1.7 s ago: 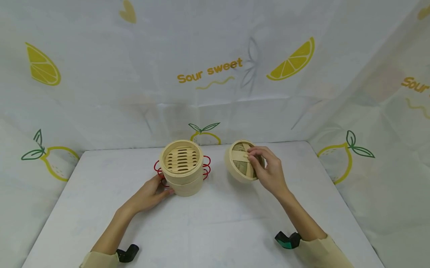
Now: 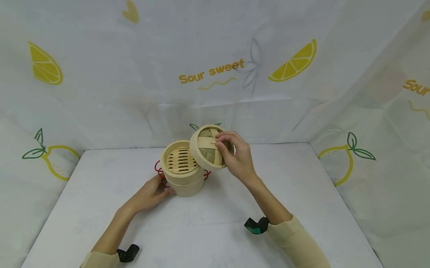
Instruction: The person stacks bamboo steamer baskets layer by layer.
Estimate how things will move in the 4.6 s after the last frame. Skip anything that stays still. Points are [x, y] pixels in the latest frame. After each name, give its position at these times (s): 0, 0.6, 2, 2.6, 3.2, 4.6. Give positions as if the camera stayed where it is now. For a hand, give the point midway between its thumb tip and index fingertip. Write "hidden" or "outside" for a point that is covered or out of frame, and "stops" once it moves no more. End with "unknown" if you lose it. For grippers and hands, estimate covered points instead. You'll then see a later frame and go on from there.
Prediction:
woven bamboo steamer lid: [212, 147] [203, 146] [182, 150] [181, 151] [179, 153] [179, 154]
right hand: [221, 143] [212, 142] [190, 146] [187, 147] [185, 148] [184, 149]

